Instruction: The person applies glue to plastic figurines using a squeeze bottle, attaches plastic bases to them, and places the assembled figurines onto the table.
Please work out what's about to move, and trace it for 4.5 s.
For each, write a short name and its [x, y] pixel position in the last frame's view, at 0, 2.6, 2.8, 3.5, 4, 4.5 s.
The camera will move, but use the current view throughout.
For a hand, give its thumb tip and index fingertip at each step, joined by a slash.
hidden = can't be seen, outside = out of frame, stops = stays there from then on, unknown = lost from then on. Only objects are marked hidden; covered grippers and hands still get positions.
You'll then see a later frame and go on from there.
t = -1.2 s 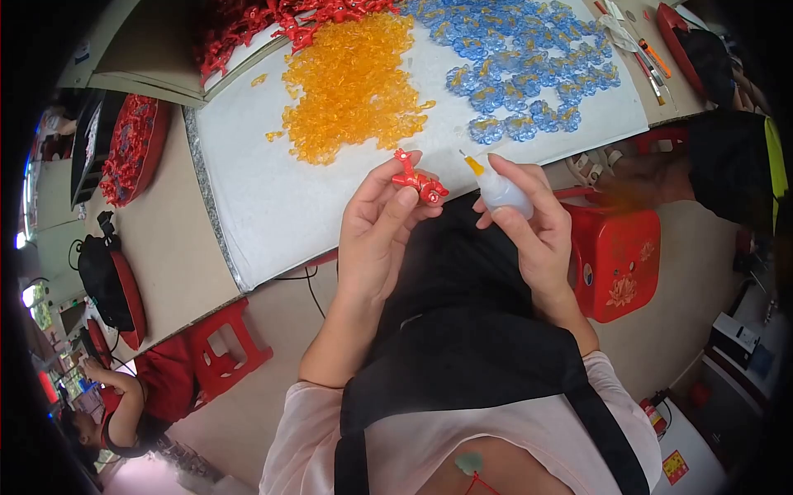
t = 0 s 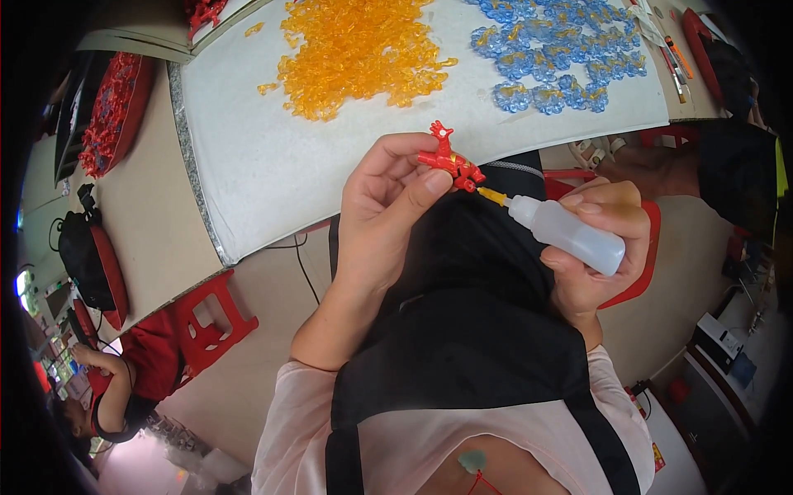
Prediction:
glue squeeze bottle with yellow nozzle: [564, 231] [556, 242] [557, 242] [557, 242] [574, 245] [570, 234]
right hand: [522, 260]/[581, 213] [516, 274]/[571, 221] [517, 274]/[574, 218] [517, 277]/[575, 222] [528, 281]/[594, 226] [521, 258]/[590, 216]

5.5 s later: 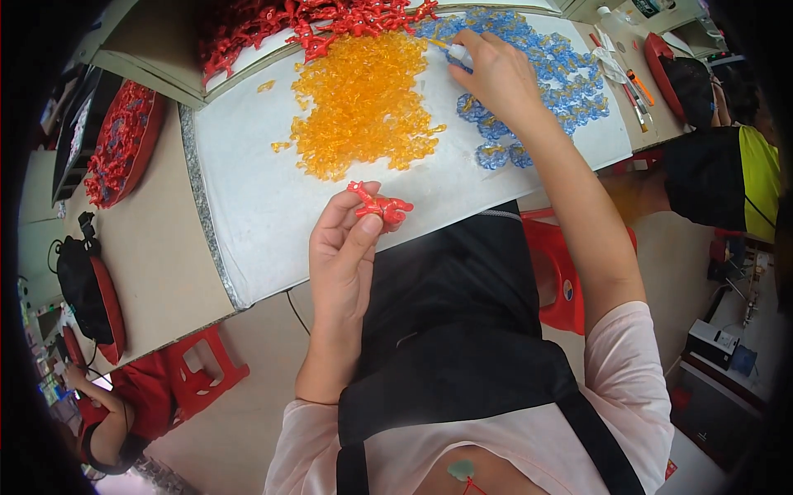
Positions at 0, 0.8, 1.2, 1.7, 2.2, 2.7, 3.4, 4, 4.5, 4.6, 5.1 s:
glue squeeze bottle with yellow nozzle: [458, 56] [556, 216] [560, 227] [550, 226] [547, 230] [553, 247] [551, 260] [548, 262] [553, 249] [550, 248] [546, 244]
red plastic horse figurine: [380, 207] [447, 224] [474, 237] [480, 237] [484, 240] [486, 248] [486, 248] [485, 248] [486, 234] [484, 231] [479, 227]
blue and gold plastic base: hidden [513, 236] [517, 251] [517, 256] [517, 257] [516, 270] [510, 275] [506, 274] [513, 263] [513, 261] [507, 252]
left hand: [372, 219]/[369, 189] [434, 228]/[441, 197] [466, 241]/[473, 218] [471, 239]/[480, 218] [477, 243]/[485, 223] [480, 247]/[489, 235] unknown
right hand: [455, 65]/[461, 44] [518, 246]/[520, 215] [521, 258]/[523, 232] [524, 260]/[519, 233] [519, 263]/[511, 236] [520, 279]/[513, 259] [513, 277]/[507, 261] [513, 275]/[506, 264] [515, 267]/[509, 249] [514, 265]/[508, 247] [508, 254]/[504, 238]

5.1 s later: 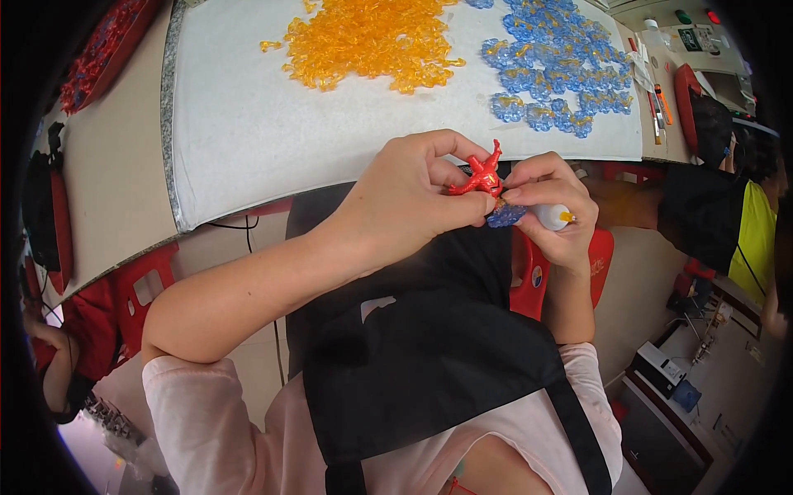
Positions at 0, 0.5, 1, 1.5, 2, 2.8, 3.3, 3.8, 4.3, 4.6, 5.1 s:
glue squeeze bottle with yellow nozzle: [553, 215] [552, 214] [533, 195] [508, 198] [521, 187] [548, 191] [597, 222] [561, 257] [551, 252] [547, 251] [541, 250]
red plastic horse figurine: [483, 177] [481, 174] [372, 117] [121, 84] [125, 71] stops
blue and gold plastic base: [504, 215] [502, 212] [414, 138] [141, 80] [142, 72] stops
red plastic horse figurine: hidden hidden hidden hidden hidden outside [440, 158] [447, 156] stops
left hand: [487, 205]/[490, 173] [486, 200]/[489, 169] [370, 148]/[366, 100] [129, 91]/[120, 72] outside [429, 2]/outside [425, 161]/[440, 136] [426, 165]/[436, 137] [429, 167]/[437, 140] stops
right hand: [505, 217]/[509, 197] [503, 217]/[506, 194] [478, 195]/[492, 154] [463, 198]/[474, 162] [473, 191]/[490, 145] [525, 205]/[537, 159] [574, 250]/[608, 205] [512, 281]/[582, 245] [500, 275]/[572, 238] [493, 272]/[564, 236] [491, 273]/[559, 235]

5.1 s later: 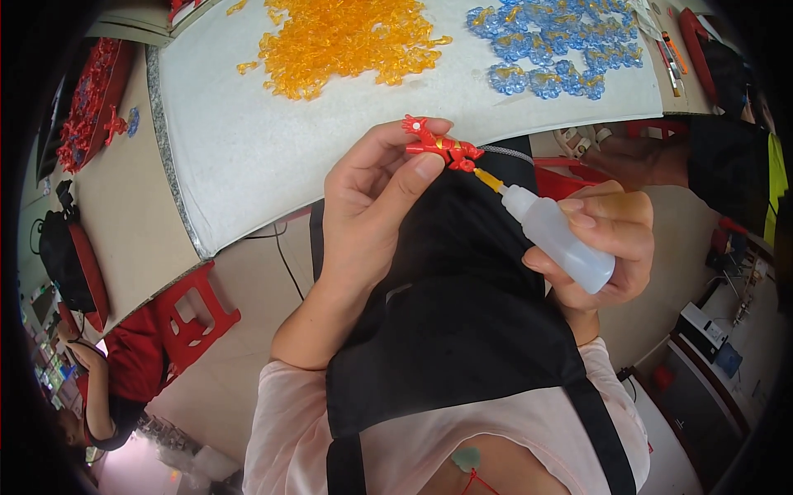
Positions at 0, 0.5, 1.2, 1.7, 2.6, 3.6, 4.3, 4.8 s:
glue squeeze bottle with yellow nozzle: [558, 238] [557, 238] [553, 238] [569, 242] [603, 234] outside outside [605, 175]
red plastic horse figurine: [444, 146] [445, 148] [446, 148] [444, 150] [439, 148] [365, 131] [374, 137] [463, 155]
blue and gold plastic base: outside outside outside outside outside outside outside [546, 193]
left hand: [432, 161]/[433, 130] [429, 162]/[434, 131] [427, 157]/[433, 126] [417, 150]/[433, 125] [414, 148]/[439, 129] [338, 141]/[354, 113] [354, 146]/[365, 119] [446, 162]/[460, 133]
right hand: [507, 265]/[575, 220] [507, 269]/[575, 219] [505, 268]/[573, 219] [519, 269]/[589, 222] [549, 262]/[622, 218] outside outside [553, 197]/[560, 163]

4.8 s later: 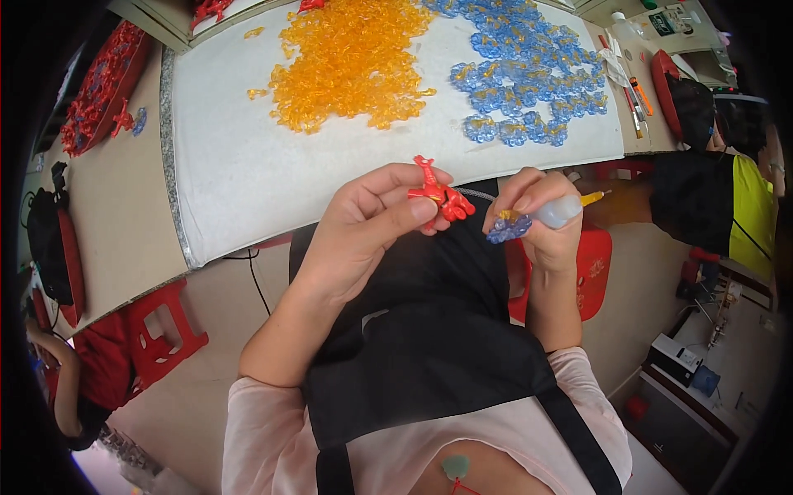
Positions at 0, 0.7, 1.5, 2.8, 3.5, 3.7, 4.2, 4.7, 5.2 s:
glue squeeze bottle with yellow nozzle: [560, 210] [558, 223] [559, 224] [550, 244] [544, 239] [540, 237] [535, 243] [545, 229] [544, 230]
red plastic horse figurine: [440, 193] [457, 211] [461, 207] [465, 213] [467, 214] [459, 211] [456, 209] [468, 200] [466, 198]
blue and gold plastic base: [508, 226] [500, 243] [501, 240] [491, 251] [487, 246] [485, 244] [479, 246] [491, 236] [487, 235]
left hand: [426, 198]/[438, 175] [448, 221]/[462, 200] [454, 217]/[464, 197] [460, 215]/[469, 205] [465, 217]/[471, 207] [462, 225]/[468, 208] [456, 234]/[463, 204] [471, 228]/[475, 199] [469, 227]/[475, 199]
right hand: [514, 230]/[521, 202] [502, 250]/[514, 225] [506, 246]/[516, 223] [501, 252]/[493, 233] [503, 246]/[490, 231] [501, 244]/[488, 229] [497, 245]/[482, 230] [510, 235]/[494, 220] [505, 232]/[491, 217]

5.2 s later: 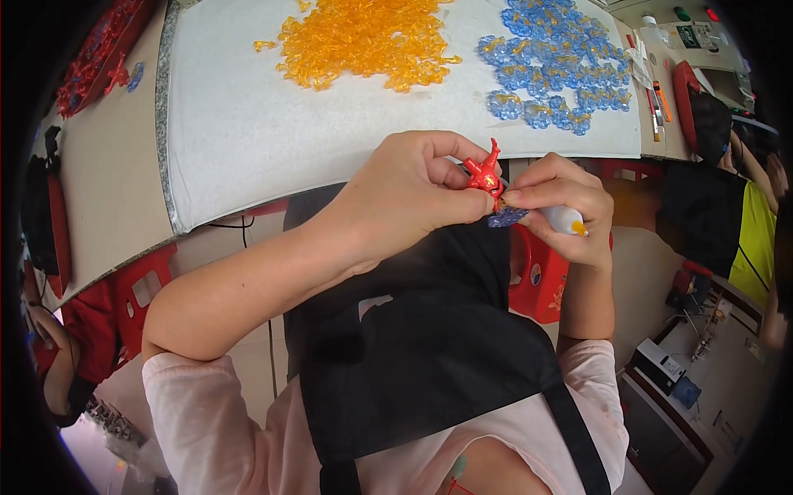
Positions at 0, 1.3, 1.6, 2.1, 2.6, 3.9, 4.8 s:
glue squeeze bottle with yellow nozzle: [564, 219] [542, 217] [540, 221] [556, 208] [562, 197] [491, 194] [492, 198]
red plastic horse figurine: [486, 174] [467, 174] [470, 176] [478, 165] [489, 168] [408, 131] [120, 86]
blue and gold plastic base: [506, 217] [487, 214] [488, 215] [504, 202] [510, 204] [434, 178] [138, 151]
left hand: [487, 206]/[493, 177] [476, 203]/[480, 170] [471, 205]/[479, 173] [479, 187]/[482, 160] [478, 161]/[486, 169] [401, 153]/[409, 128] [138, 75]/[122, 77]
right hand: [521, 216]/[511, 198] [504, 219]/[498, 203] [505, 221]/[501, 206] [504, 212]/[502, 191] [500, 210]/[508, 182] [442, 185]/[438, 159] [446, 195]/[450, 170]

